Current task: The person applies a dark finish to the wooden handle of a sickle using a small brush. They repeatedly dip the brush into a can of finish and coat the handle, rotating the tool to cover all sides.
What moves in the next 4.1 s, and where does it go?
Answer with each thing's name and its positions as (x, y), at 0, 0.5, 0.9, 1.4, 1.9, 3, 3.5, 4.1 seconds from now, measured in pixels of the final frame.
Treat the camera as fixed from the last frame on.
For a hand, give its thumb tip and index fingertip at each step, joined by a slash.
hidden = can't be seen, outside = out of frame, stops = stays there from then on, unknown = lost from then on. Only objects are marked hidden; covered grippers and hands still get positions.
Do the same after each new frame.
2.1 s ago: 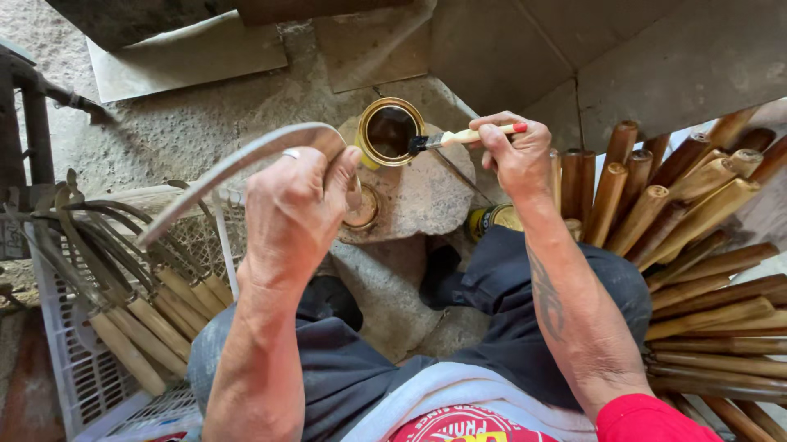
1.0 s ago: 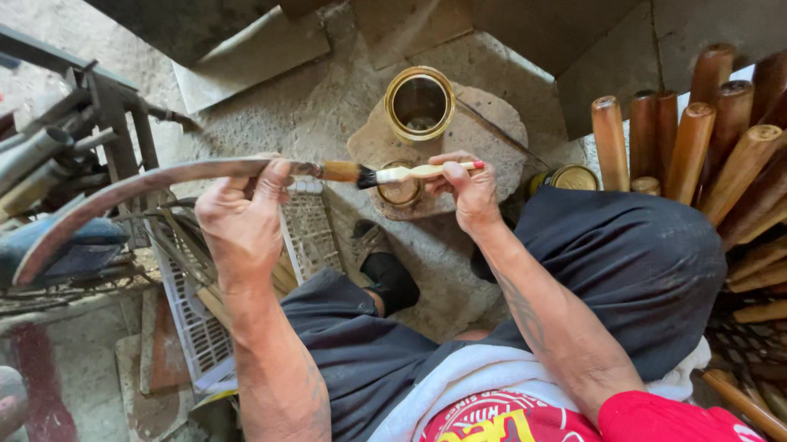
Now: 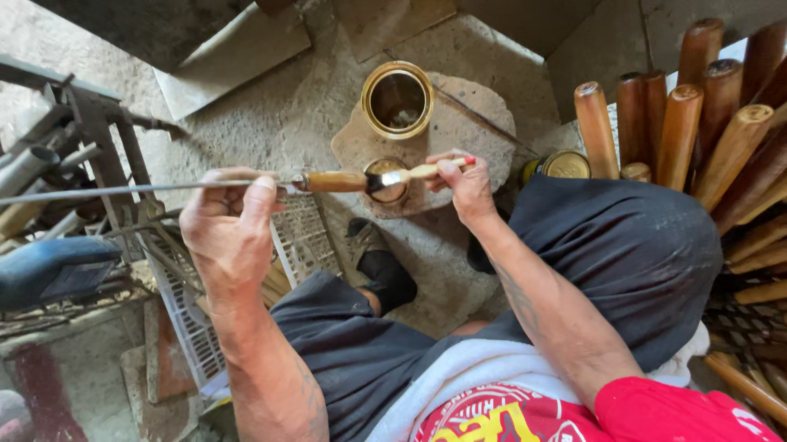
sickle with wooden handle: (209, 184) (197, 183) (196, 178) (198, 177) (202, 170) (200, 155) (223, 140) (218, 144)
small paintbrush with red tip: (418, 172) (391, 157) (407, 155) (404, 161) (407, 164) (402, 154) stops
left hand: (265, 179)/(261, 174) (283, 184)/(282, 174) (279, 182)/(273, 164) (271, 182)/(265, 162) (267, 183)/(257, 147) (265, 171)/(250, 131) (285, 163)/(273, 133) (279, 169)/(275, 153)
right hand: (439, 161)/(428, 161) (437, 148)/(418, 145) (450, 145)/(433, 144) (429, 146)/(416, 147) (419, 151)/(410, 153) (426, 135)/(411, 136) (426, 134)/(415, 137) (432, 134)/(418, 132)

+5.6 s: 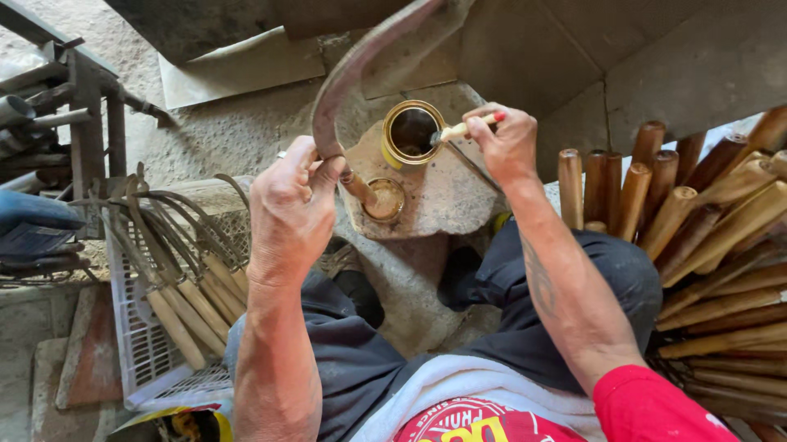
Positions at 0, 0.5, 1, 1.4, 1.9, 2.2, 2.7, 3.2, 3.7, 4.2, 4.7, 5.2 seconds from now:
sickle with wooden handle: (327, 138) (300, 135) (240, 160) (213, 177) (211, 173) (218, 173) (208, 170) (202, 166) (222, 163) (238, 159) (244, 173) (251, 159)
small paintbrush with red tip: (460, 129) (467, 148) (427, 178) (391, 196) (420, 198) (383, 195) (408, 200) (414, 201) (393, 203) (400, 182) (404, 198) (418, 199)
left hand: (340, 161)/(331, 153) (326, 159)/(315, 154) (277, 173)/(276, 159) (250, 185)/(248, 171) (249, 182)/(246, 168) (259, 184)/(257, 170) (248, 179)/(247, 167) (244, 175)/(242, 165) (266, 176)/(264, 164) (282, 173)/(278, 152) (301, 161)/(300, 155) (303, 143)/(303, 133)
right hand: (470, 115)/(465, 117) (481, 142)/(475, 141) (464, 175)/(448, 171) (417, 187)/(405, 185) (429, 190)/(422, 188) (395, 192)/(384, 189) (425, 189)/(416, 188) (422, 195)/(416, 194) (403, 198)/(396, 196) (430, 177)/(415, 172) (419, 194)/(411, 191) (431, 193)/(421, 190)

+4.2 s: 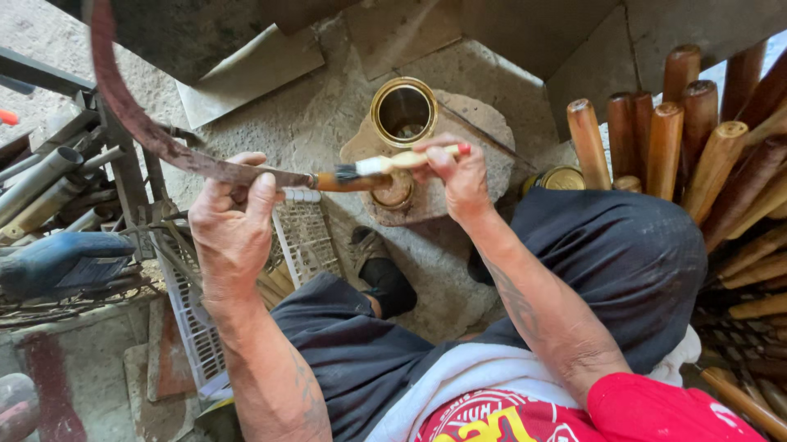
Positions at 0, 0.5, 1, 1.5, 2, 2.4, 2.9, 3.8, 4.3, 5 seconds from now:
sickle with wooden handle: (221, 171) (225, 185) (230, 169) (233, 160) (236, 162) (228, 147) (226, 166) (235, 164) (222, 161) (211, 162)
small paintbrush with red tip: (402, 161) (416, 175) (432, 173) (420, 177) (412, 174) (418, 179) (412, 178) (404, 178) (415, 179) (393, 171)
left hand: (269, 176)/(261, 156) (280, 162)/(281, 155) (278, 143)/(280, 132) (291, 132)/(279, 131) (301, 134)/(293, 149) (291, 147)/(275, 142) (298, 165)/(291, 153) (293, 152)/(287, 150) (265, 143)/(266, 146) (251, 144)/(253, 152)
right hand: (433, 149)/(418, 147) (431, 168)/(422, 166) (444, 164)/(434, 163) (427, 166)/(419, 164) (426, 168)/(417, 164) (424, 167)/(416, 165) (422, 171)/(413, 167) (419, 176)/(410, 171) (424, 173)/(416, 170) (419, 160)/(407, 157)

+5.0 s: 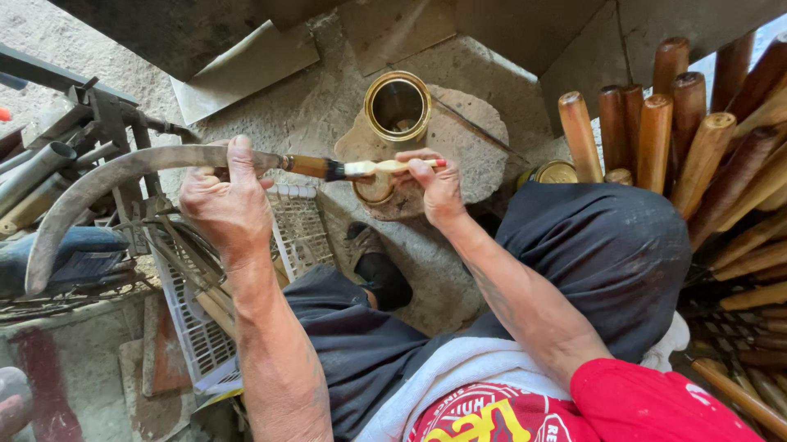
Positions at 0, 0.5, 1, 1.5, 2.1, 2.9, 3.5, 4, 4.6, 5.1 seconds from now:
sickle with wooden handle: (199, 156) (190, 157) (181, 160) (193, 152) (197, 149) (202, 150) (212, 160) (217, 167) (214, 162) (235, 145)
small paintbrush with red tip: (386, 167) (410, 178) (406, 177) (401, 180) (411, 179) (419, 173) (416, 180) (424, 174) (418, 178) (399, 178)
left hand: (240, 138)/(243, 146) (226, 136)/(231, 149) (216, 140)/(218, 150) (241, 136)/(242, 147) (249, 135)/(249, 142) (251, 147)/(251, 146) (256, 164)/(253, 142) (256, 175)/(263, 157) (255, 170)/(249, 156) (267, 157)/(266, 150)
right hand: (412, 155)/(400, 153) (422, 162)/(414, 160) (413, 163)/(403, 160) (410, 168)/(401, 166) (420, 168)/(411, 166) (430, 163)/(418, 156) (428, 165)/(414, 165) (435, 159)/(423, 158) (431, 163)/(418, 161) (413, 170)/(400, 168)

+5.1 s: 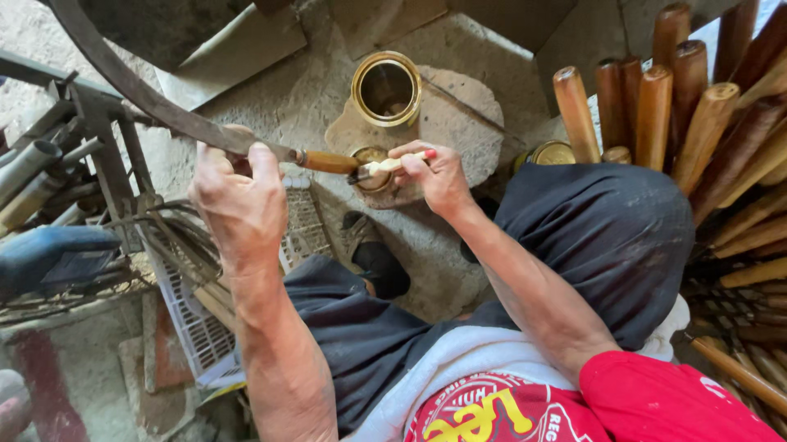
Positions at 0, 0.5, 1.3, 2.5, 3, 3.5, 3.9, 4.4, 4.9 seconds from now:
sickle with wooden handle: (215, 135) (198, 131) (239, 109) (257, 94) (210, 120) (203, 133) (194, 142) (181, 149) (200, 133)
small paintbrush with red tip: (391, 165) (401, 162) (409, 66) (483, 68) (405, 125) (404, 153) (426, 163) (411, 159) (370, 149)
left hand: (251, 146)/(249, 139) (234, 141)/(229, 141) (271, 125)/(266, 128) (277, 95)/(273, 109) (235, 114)/(232, 125) (225, 125)/(225, 136) (210, 131)/(214, 142) (209, 137)/(215, 154) (242, 134)/(243, 143)
right hand: (406, 156)/(392, 154) (425, 151)/(409, 148) (400, 52)/(401, 56) (505, 45)/(494, 51) (454, 112)/(435, 110) (432, 138)/(417, 135) (441, 148)/(430, 147) (420, 145)/(410, 145) (393, 140)/(379, 139)

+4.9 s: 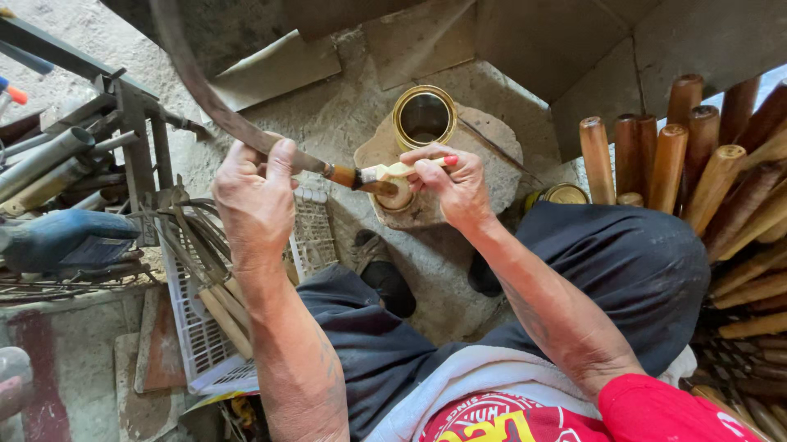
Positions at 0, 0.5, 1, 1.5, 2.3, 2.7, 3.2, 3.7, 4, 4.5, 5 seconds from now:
sickle with wooden handle: (250, 135) (264, 132) (256, 140) (244, 148) (222, 153) (234, 148) (265, 138) (269, 137) (269, 145) (264, 147) (248, 151)
small paintbrush with red tip: (398, 169) (415, 159) (410, 169) (423, 197) (437, 198) (405, 189) (389, 164) (421, 175) (416, 183) (410, 167) (431, 193)
left hand: (288, 140)/(286, 150) (309, 148)/(304, 142) (297, 145)/(286, 140) (273, 145)/(257, 136) (243, 145)/(221, 135) (263, 149)/(242, 134) (294, 145)/(273, 119) (301, 149)/(281, 114) (292, 154)/(281, 116) (295, 153)/(287, 117) (271, 149)/(265, 135)
right hand: (422, 163)/(408, 161) (459, 158)/(440, 152) (454, 169)/(435, 165) (446, 187)/(433, 185) (452, 185)/(440, 183) (417, 181)/(404, 181) (420, 154)/(400, 153) (455, 171)/(439, 166) (447, 175)/(429, 173) (454, 164)/(435, 161) (453, 180)/(439, 180)

